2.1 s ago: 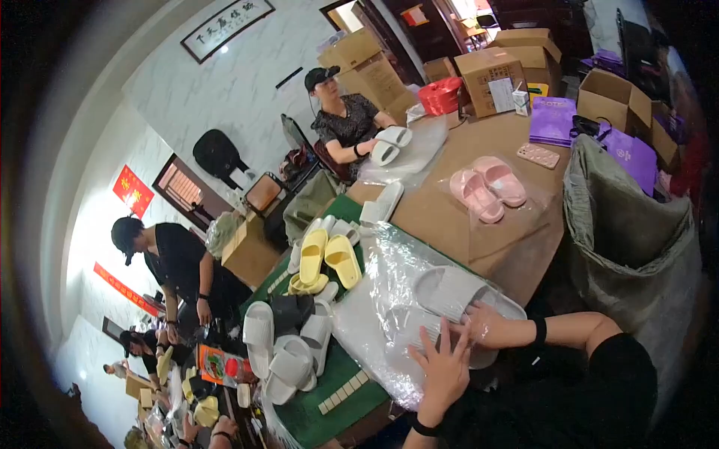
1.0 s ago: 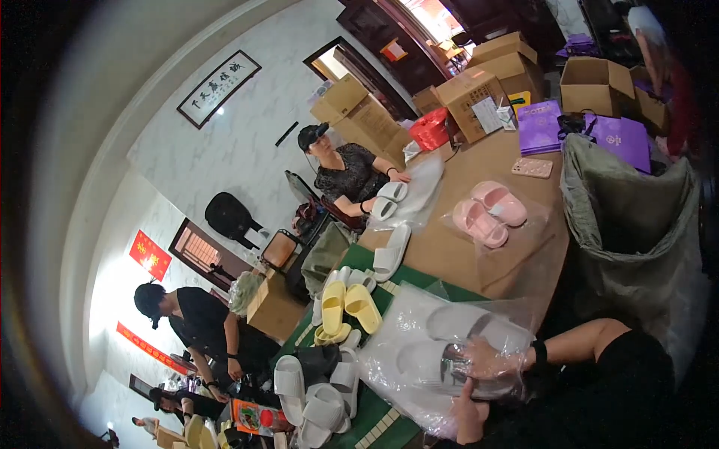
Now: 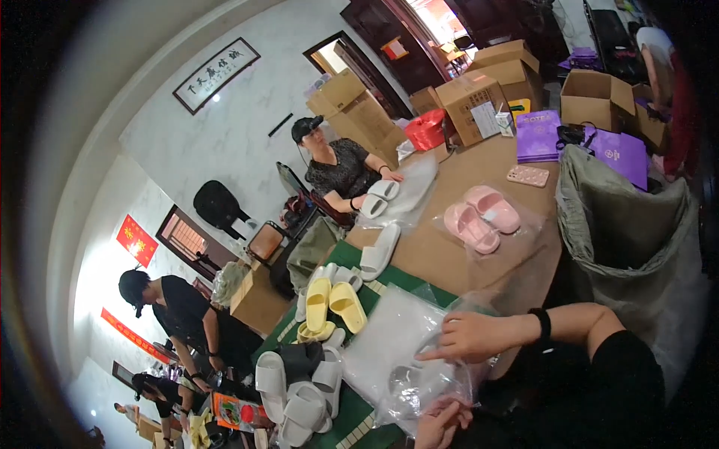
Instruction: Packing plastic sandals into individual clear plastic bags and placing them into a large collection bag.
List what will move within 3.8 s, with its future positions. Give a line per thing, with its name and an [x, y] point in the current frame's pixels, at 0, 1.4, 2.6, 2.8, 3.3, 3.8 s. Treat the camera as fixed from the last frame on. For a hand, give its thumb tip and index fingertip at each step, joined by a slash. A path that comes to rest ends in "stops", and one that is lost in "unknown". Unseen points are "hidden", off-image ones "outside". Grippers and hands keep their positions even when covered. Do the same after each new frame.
pair of grey sandals: [425, 376] [444, 235] stops
clear plastic bag: [433, 370] [444, 243] stops
grey sandal: [271, 384] [271, 384] [281, 401] [280, 403] [293, 408] [288, 402]
grey sandal: [302, 412] [342, 418] [366, 432] stops
left hand: [456, 404]/[461, 401] [346, 408]/[331, 406] [312, 407]/[292, 403] [302, 399]/[278, 394] [309, 404]/[303, 398] [299, 412]/[293, 401]
right hand: [453, 356]/[415, 352] [458, 388]/[444, 378] [456, 390]/[445, 380] [453, 395]/[440, 383] [460, 391]/[449, 380] [452, 390]/[440, 379]

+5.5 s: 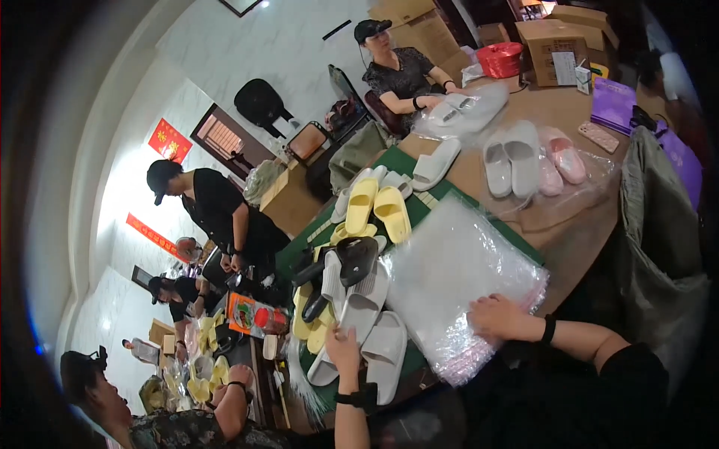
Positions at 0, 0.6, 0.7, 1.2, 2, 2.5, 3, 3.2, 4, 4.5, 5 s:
grey sandal: [335, 286] [342, 291] [332, 287] [446, 271] [475, 275] [468, 264] [476, 250] [470, 255] [491, 319] [494, 317] [494, 328]
grey sandal: [364, 301] [362, 288] [360, 290] [413, 289] [413, 289] [417, 290] [470, 296] [466, 294] [523, 355] [533, 351] [534, 360]
left hand: [364, 332]/[343, 324] [327, 309]/[332, 312] [328, 312]/[335, 313] [455, 299]/[447, 287] [476, 335]/[468, 326] [475, 340]/[472, 325] [483, 344]/[477, 329] [484, 344]/[479, 324] [474, 338]/[475, 331] [458, 336]/[459, 326] [463, 333]/[460, 321]
right hand: [477, 333]/[470, 316] [470, 343]/[462, 319] [468, 343]/[461, 318] [467, 343]/[461, 321] [450, 308]/[435, 280] [431, 304]/[435, 281] [461, 286]/[462, 270] [464, 293]/[463, 277] [541, 348]/[515, 346] [558, 337]/[529, 333] [558, 346]/[526, 344]

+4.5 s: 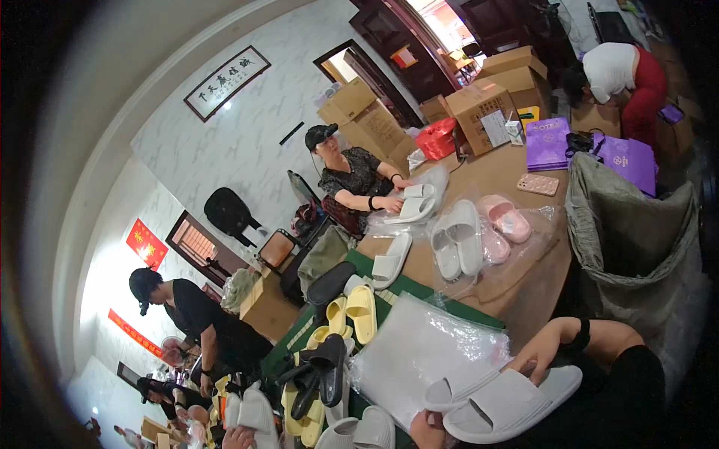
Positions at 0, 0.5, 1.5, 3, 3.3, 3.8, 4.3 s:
grey sandal: [466, 387] [467, 397] [497, 345] [438, 230] [441, 243] stops
grey sandal: [510, 405] [512, 413] [505, 394] [421, 269] [436, 274] stops
clear plastic bag: [425, 359] [425, 361] [427, 359] [427, 247] [440, 257] stops
left hand: [438, 411]/[437, 402] [442, 407]/[437, 397] [458, 401]/[452, 386] [468, 394]/[461, 389] [471, 398]/[461, 391] [455, 406]/[452, 402] [369, 445]/outside
right hand: [532, 386]/[500, 392] [532, 395]/[499, 402] [497, 396]/[499, 377] [454, 256]/[451, 233] [463, 362]/[454, 345] [464, 399]/[454, 393] [466, 399]/[457, 393]

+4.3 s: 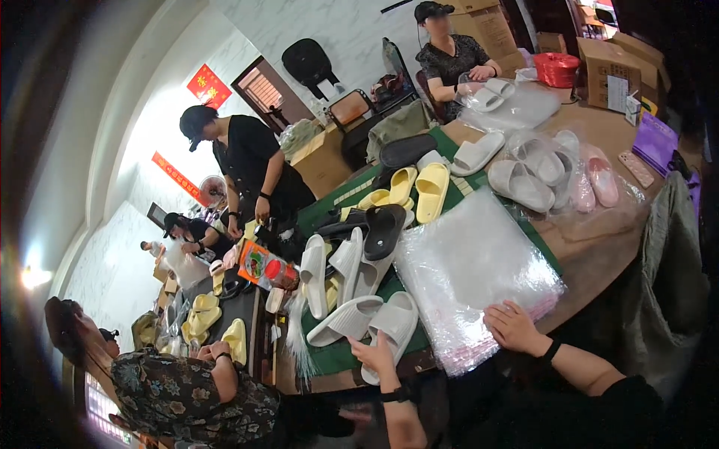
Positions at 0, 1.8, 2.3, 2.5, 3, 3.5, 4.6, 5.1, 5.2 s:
grey sandal: [390, 335] [531, 264] [539, 255] [539, 254] [525, 274] [522, 273] [506, 313] [522, 311] [524, 302]
grey sandal: [344, 321] [475, 281] [480, 287] [481, 286] [481, 286] [482, 288] [512, 343] [514, 354] [511, 353]
clear plastic bag: [474, 275] [474, 275] [474, 275] [474, 275] [474, 275] [478, 269] [461, 261] stops
left hand: [378, 334]/[345, 337] [480, 316]/[477, 302] [478, 334]/[461, 319] [479, 336]/[461, 319] [483, 334]/[474, 322] [476, 340]/[473, 336] [333, 334]/[325, 321] [242, 306]/[233, 298] [249, 306]/[245, 304]
right hand: [492, 329]/[488, 318] [484, 336]/[481, 323] [508, 285]/[507, 271] [504, 273]/[504, 257] [479, 298]/[474, 275] [493, 305]/[489, 283] [530, 335]/[519, 329] [524, 353]/[517, 346] [521, 354]/[521, 339]

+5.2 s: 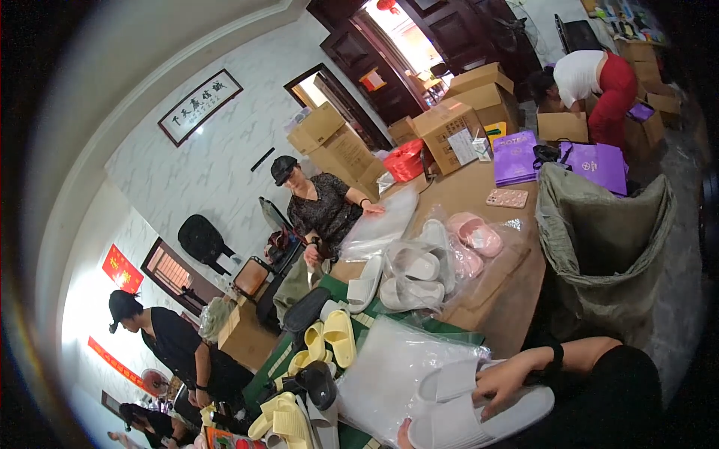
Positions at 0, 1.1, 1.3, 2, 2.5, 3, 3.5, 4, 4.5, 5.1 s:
grey sandal: [461, 382] [484, 354] [481, 352] [479, 364] [464, 363] [453, 349] [424, 356] [438, 359] [433, 349] [423, 352]
grey sandal: [480, 420] [480, 400] [479, 398] [487, 408] [454, 406] [433, 392] [410, 397] [416, 389] [406, 382] [398, 382]
left hand: outside [434, 414]/[430, 406] [446, 411]/[444, 401] [432, 421]/[433, 414] [452, 417]/[460, 407] [434, 424]/[404, 424] [446, 424]/[429, 416] [449, 423]/[438, 416] [458, 419]/[436, 414] [448, 422]/[441, 416]
right hand: [485, 417]/[480, 405] [481, 398]/[482, 382] [476, 400]/[475, 384] [485, 409]/[480, 397] [470, 396]/[458, 389] [437, 390]/[441, 377] [413, 392]/[406, 376] [423, 393]/[407, 374] [449, 406]/[433, 385] [465, 416]/[423, 393]

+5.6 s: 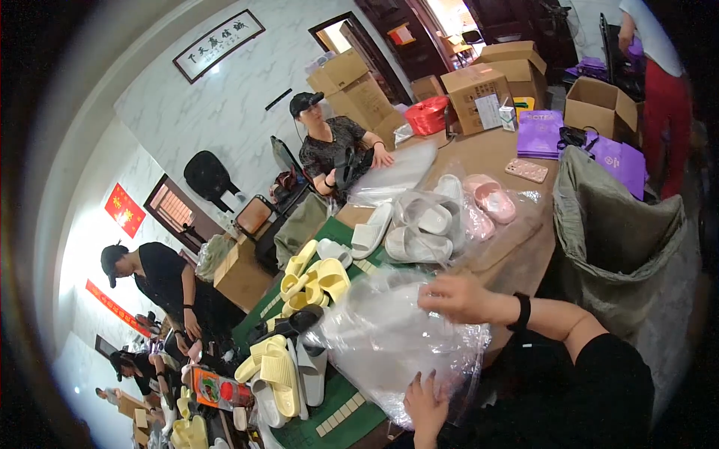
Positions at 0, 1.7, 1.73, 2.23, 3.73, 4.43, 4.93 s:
grey sandal: [399, 305] [445, 170] [445, 170] [445, 170] [445, 170] hidden hidden
grey sandal: [362, 331] [421, 185] [421, 185] [421, 185] [421, 185] hidden hidden
clear plastic bag: [388, 326] [421, 180] [421, 180] [421, 180] [421, 180] hidden hidden
yellow sandal: [280, 377] [280, 377] [280, 377] [281, 380] [400, 349] [404, 313] [426, 318]
yellow sandal: [253, 361] [253, 361] [253, 361] [251, 365] [382, 373] stops
left hand: [445, 389]/[437, 375] [402, 339]/[400, 323] [390, 340]/[385, 324] [286, 369]/[265, 373] [469, 386]/[454, 371] [471, 364]/[459, 356] [472, 362]/[456, 347]
right hand: [436, 310]/[424, 306] [419, 410]/[405, 393] [418, 406]/[403, 386] [441, 368]/[433, 361] [445, 351]/[431, 338] [406, 311]/[411, 304] [423, 335]/[416, 313]

